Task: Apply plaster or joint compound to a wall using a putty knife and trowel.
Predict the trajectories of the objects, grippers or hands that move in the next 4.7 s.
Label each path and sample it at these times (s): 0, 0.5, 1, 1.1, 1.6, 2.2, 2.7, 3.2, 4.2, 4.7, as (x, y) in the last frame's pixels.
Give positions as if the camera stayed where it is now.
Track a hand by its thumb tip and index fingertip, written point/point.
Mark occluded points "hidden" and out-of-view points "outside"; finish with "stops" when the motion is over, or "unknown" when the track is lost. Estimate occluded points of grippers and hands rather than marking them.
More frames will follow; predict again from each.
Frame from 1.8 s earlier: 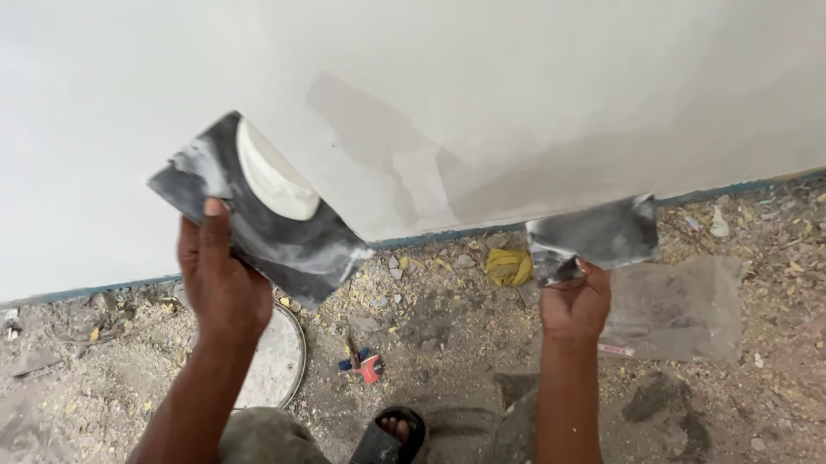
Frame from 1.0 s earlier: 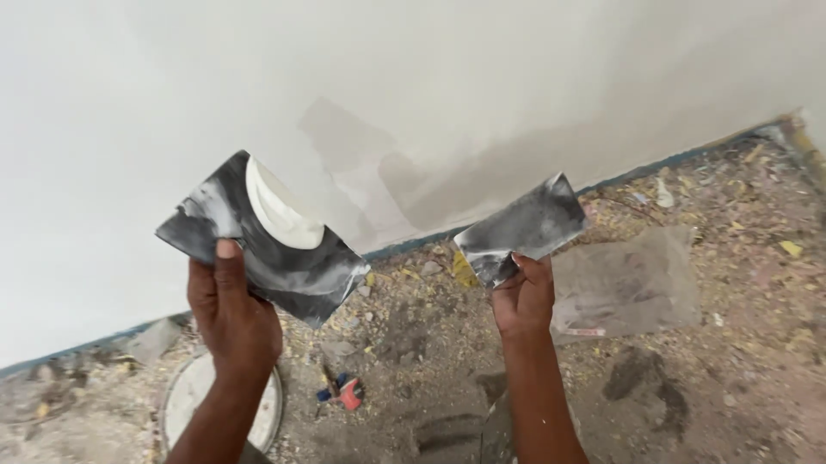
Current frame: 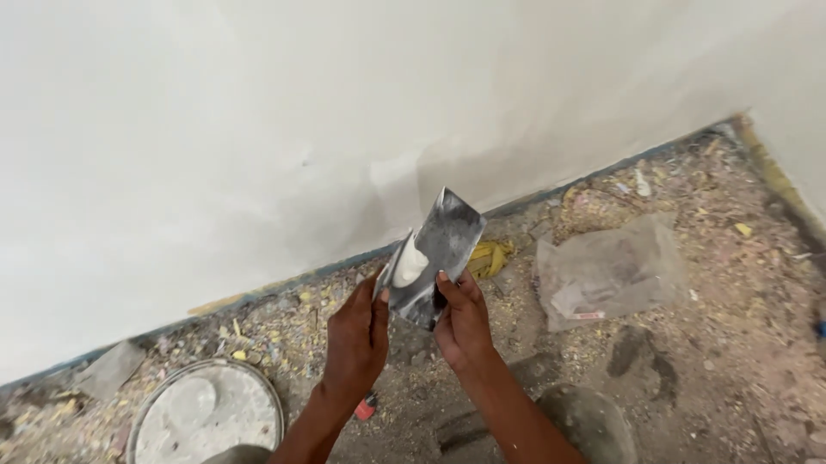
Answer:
steel putty blade with a long white smear: (392, 267) (372, 304) (271, 260) (265, 259) (264, 254) (277, 254) (280, 259) (317, 279) (286, 301) (287, 298)
dark steel putty blade: (436, 255) (510, 226) (473, 268) (473, 256) (480, 230) (496, 190) (527, 122) (550, 140) (467, 247) (457, 211)
left hand: (385, 294)/(383, 269) (342, 280)/(357, 286) (210, 254)/(226, 241) (198, 255)/(215, 240) (190, 250)/(213, 221) (201, 244)/(228, 211) (215, 245)/(235, 208) (252, 244)/(277, 220) (238, 257)/(258, 245) (247, 260)/(263, 245)
right hand: (442, 275)/(441, 259) (506, 251)/(507, 233) (470, 286)/(474, 267) (467, 275)/(474, 257) (477, 243)/(482, 241) (487, 192)/(490, 188) (511, 112)/(515, 115) (553, 161)/(566, 141) (449, 263)/(468, 244) (439, 217)/(456, 207)

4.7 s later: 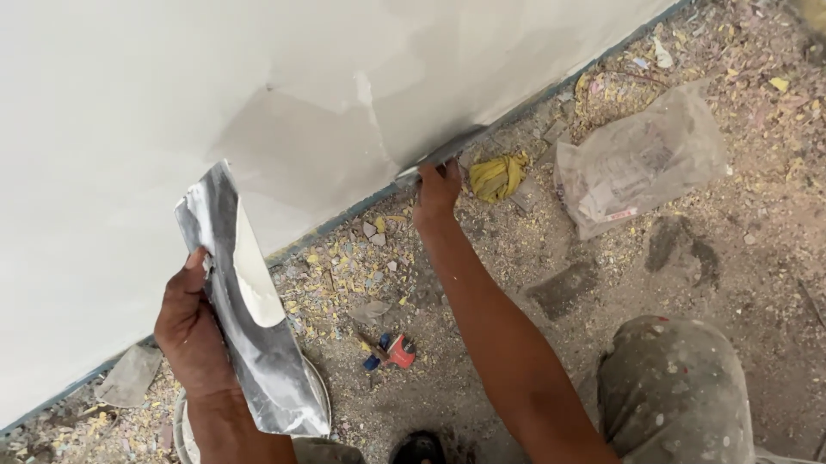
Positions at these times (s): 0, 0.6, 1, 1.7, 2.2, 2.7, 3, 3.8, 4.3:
steel putty blade with a long white smear: (250, 302) (250, 302) (243, 300) (194, 271) (202, 260) (322, 259) (269, 290) (151, 289) (175, 285)
dark steel putty blade: (441, 155) (418, 59) (356, 39) (286, 288) (419, 190) (401, 185) (472, 165) (401, 181) (403, 152)
left hand: (189, 271)/(207, 249) (189, 263)/(221, 246) (186, 262)/(221, 249) (158, 276)/(182, 246) (181, 316)/(172, 288) (311, 273)/(325, 259) (208, 277)/(240, 260) (49, 309)/(63, 252) (72, 302)/(103, 245)
right hand: (421, 166)/(440, 149) (381, 78)/(418, 61) (360, 21)/(392, 3) (316, 286)/(295, 289) (415, 227)/(413, 193) (399, 223)/(394, 188) (461, 201)/(469, 166) (395, 198)/(407, 180) (391, 159)/(400, 150)

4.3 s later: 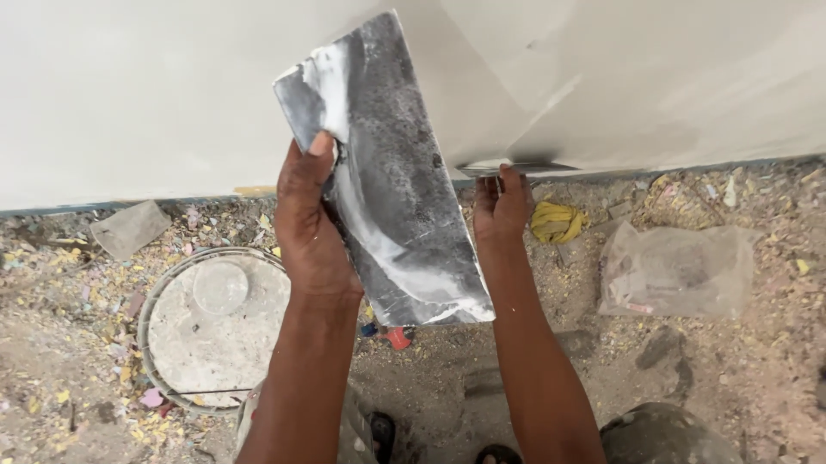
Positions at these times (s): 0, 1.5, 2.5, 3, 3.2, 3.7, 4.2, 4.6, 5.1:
steel putty blade with a long white smear: (385, 180) (437, 255) (370, 207) (382, 207) (385, 209) (381, 213) (333, 216) (314, 233) (376, 207)
dark steel putty blade: (516, 169) (715, 208) (485, 198) (519, 137) (556, 116) (579, 61) (687, 111) (434, 243) (515, 222)
left hand: (313, 145)/(331, 107) (411, 183)/(420, 180) (327, 158)/(346, 142) (348, 152)/(388, 154) (351, 150)/(393, 155) (359, 155)/(386, 164) (324, 163)/(356, 157) (310, 185)/(334, 172) (354, 151)/(386, 155)
right hand: (505, 169)/(512, 165) (622, 260)/(665, 223) (472, 204)/(485, 195) (502, 134)/(518, 141) (534, 104)/(546, 112) (610, 43)/(615, 47) (601, 180)/(663, 127) (447, 249)/(454, 244) (499, 233)/(516, 223)

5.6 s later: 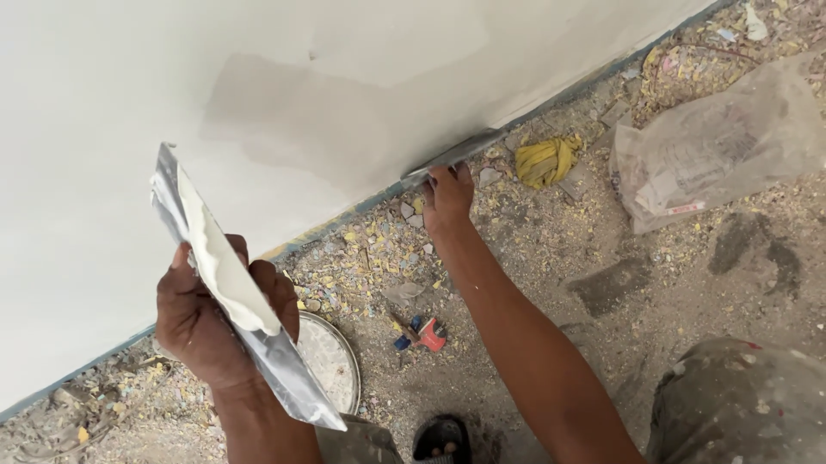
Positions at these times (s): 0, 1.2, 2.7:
steel putty blade with a long white smear: (239, 290) (238, 295) (306, 276)
dark steel putty blade: (452, 156) (365, 31) (529, 203)
left hand: (182, 256)/(214, 256) (179, 257)/(213, 238) (243, 276)/(266, 245)
right hand: (431, 170)/(444, 154) (325, 29)/(390, 8) (522, 263)/(519, 235)

